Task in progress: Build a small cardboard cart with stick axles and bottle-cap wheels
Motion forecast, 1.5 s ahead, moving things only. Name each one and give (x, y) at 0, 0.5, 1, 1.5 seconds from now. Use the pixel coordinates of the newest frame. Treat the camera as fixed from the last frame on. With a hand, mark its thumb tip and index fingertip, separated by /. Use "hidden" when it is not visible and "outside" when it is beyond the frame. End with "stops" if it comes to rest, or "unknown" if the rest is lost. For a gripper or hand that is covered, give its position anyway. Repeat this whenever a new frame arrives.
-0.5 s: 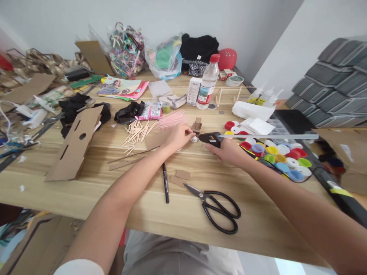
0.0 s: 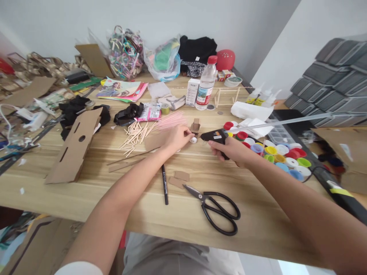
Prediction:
black hot glue gun: (216, 137) (226, 118) (212, 116) (211, 117)
right hand: (201, 142)/(215, 151) (207, 122)/(214, 125) (197, 117)/(199, 120) (197, 118)/(198, 120)

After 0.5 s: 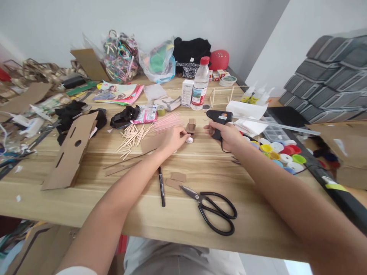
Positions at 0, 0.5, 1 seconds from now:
black hot glue gun: (221, 118) (207, 117) (206, 117)
right hand: (202, 122)/(209, 125) (192, 118)/(194, 120) (192, 118)/(194, 120)

